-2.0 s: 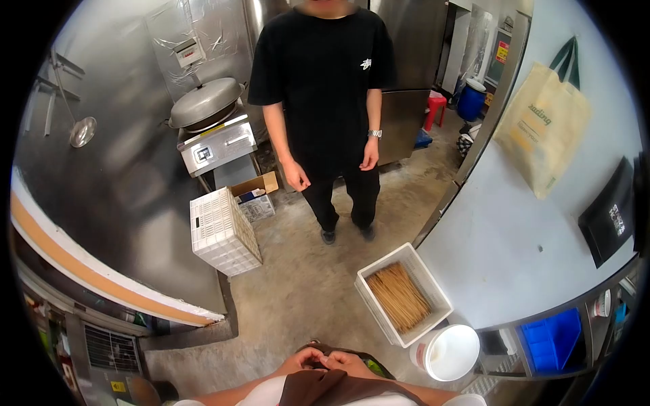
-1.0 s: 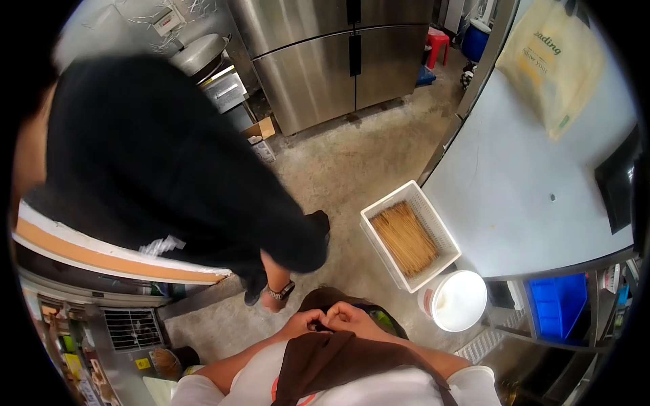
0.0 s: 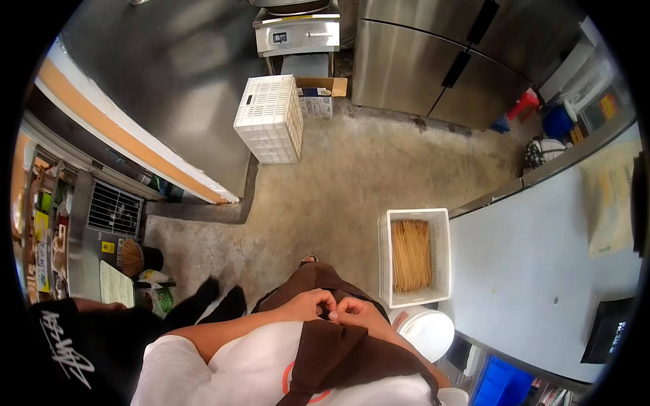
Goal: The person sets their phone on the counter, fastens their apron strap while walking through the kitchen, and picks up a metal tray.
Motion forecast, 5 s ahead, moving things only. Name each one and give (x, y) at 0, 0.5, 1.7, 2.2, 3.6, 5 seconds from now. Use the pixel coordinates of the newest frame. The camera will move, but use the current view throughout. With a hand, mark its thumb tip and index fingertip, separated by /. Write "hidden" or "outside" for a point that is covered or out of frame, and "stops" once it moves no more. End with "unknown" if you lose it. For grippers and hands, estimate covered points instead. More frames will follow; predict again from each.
left hand: (336, 324)/(331, 308) (316, 290)/(315, 279) (266, 219)/(268, 215) (312, 188)/(310, 183) (457, 69)/(458, 74) (531, 102)/(532, 105)
right hand: (334, 314)/(339, 318) (318, 278)/(324, 286) (275, 207)/(275, 216) (313, 169)/(324, 182) (458, 71)/(464, 77) (545, 128)/(544, 130)

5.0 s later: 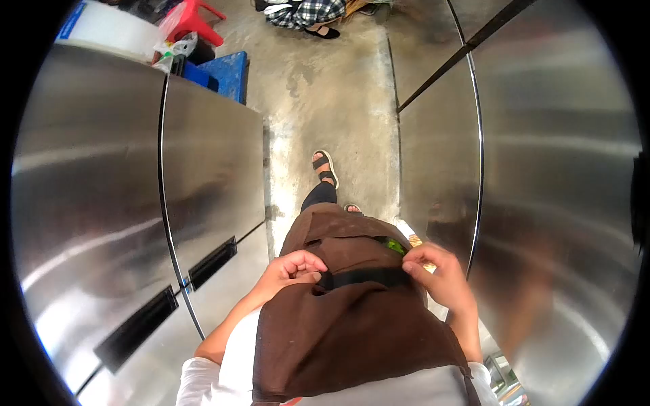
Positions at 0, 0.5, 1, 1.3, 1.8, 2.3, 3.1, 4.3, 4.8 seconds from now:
left hand: (317, 279)/(322, 270) (253, 114)/(252, 117) (253, 30)/(245, 47) (246, 18)/(243, 30) (203, 13)/(205, 20) (162, 25)/(167, 29) (151, 9)/(154, 9) (126, 8)/(131, 7) (136, 33)/(141, 35)
right hand: (409, 266)/(410, 263) (331, 124)/(329, 96) (315, 11)/(313, 8) outside outside outside outside outside (137, 37)/(128, 48)

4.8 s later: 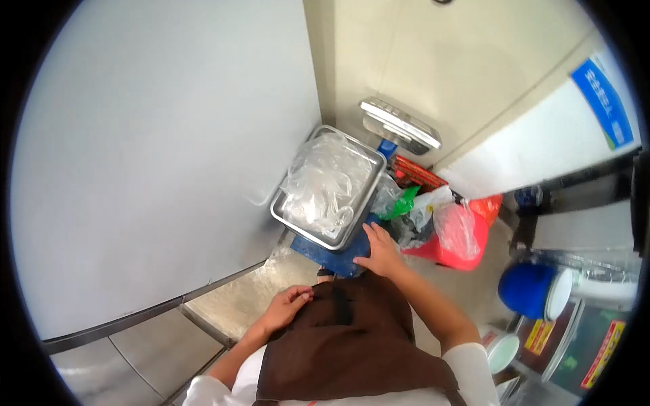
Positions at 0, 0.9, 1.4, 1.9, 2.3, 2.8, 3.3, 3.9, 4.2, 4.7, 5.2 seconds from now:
rectangular metal tray: (328, 188) (328, 188) (328, 188) (328, 188) (328, 189) (326, 191) (339, 223) (364, 348) (454, 401) outside (369, 299)
crumpled clear plastic bag: (322, 185) (324, 190) (434, 195) (422, 188) (410, 189) stops
left hand: (308, 296)/(311, 291) (368, 308)/(364, 307) (378, 291)/(370, 289) (371, 311)/(363, 309) (371, 351)/(364, 349) (399, 356)/(394, 355) (420, 351)/(413, 351) (479, 353)/(473, 352) (496, 352)/(491, 352) (494, 361)/(489, 360) (471, 359)/(466, 360)
right hand: (360, 257)/(369, 225) (357, 190)/(353, 190) (465, 192)/(472, 186) (429, 203)/(433, 188) (354, 210)/(355, 216) (352, 212)/(352, 212) (383, 220)/(383, 219) (405, 323)/(400, 320) (445, 384)/(443, 392) (432, 385)/(429, 386) (401, 271)/(401, 269)

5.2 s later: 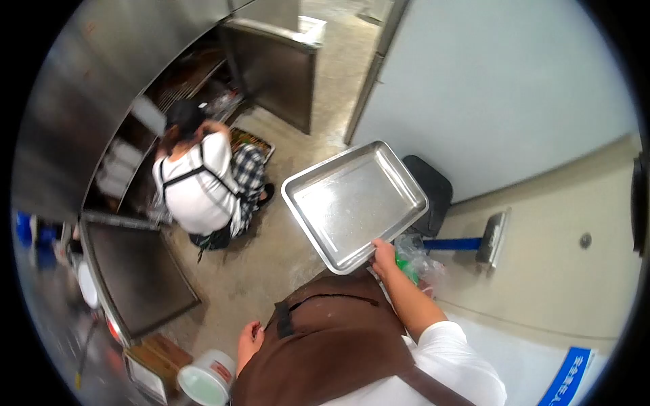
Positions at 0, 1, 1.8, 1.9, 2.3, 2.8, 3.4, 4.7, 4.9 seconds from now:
rectangular metal tray: (355, 206) (427, 160) (394, 196) stops
left hand: (262, 330)/(258, 324) (298, 279)/(294, 281) (263, 317)/(266, 322) (264, 318)/(268, 324) (267, 325)/(268, 333) (264, 322)/(266, 327) (269, 317)/(269, 324) (263, 320)/(267, 323) (272, 325)/(270, 326)
right hand: (374, 242)/(372, 243) (406, 209)/(398, 213) (369, 234)/(370, 235) (365, 231)/(365, 232) (357, 232)/(357, 232) (362, 235)/(363, 236) stops

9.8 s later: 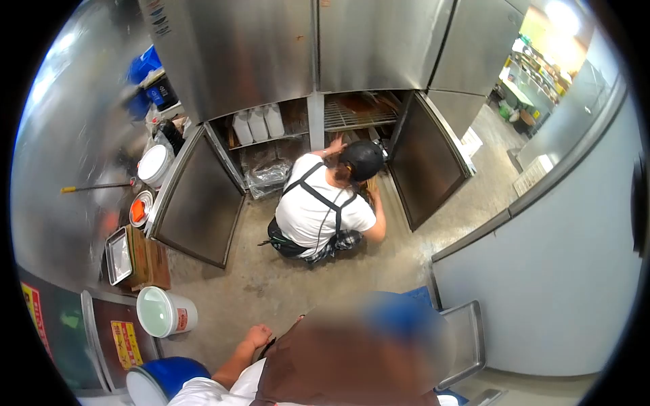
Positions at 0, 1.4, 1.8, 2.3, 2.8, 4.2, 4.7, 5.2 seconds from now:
left hand: (270, 332)/(269, 334) (227, 344)/(229, 347) (221, 316)/(225, 320) (225, 327)/(229, 330) (201, 360)/(205, 361) (209, 380)/(217, 383) (194, 384)/(201, 388) (195, 382)/(202, 387)
right hand: (391, 338)/(391, 339) (294, 73)/(298, 76) (291, 31)/(294, 34) (313, 33)/(316, 39) (168, 126)/(172, 126) (149, 323)/(154, 323) (159, 353)/(162, 353) (153, 349)/(159, 353)

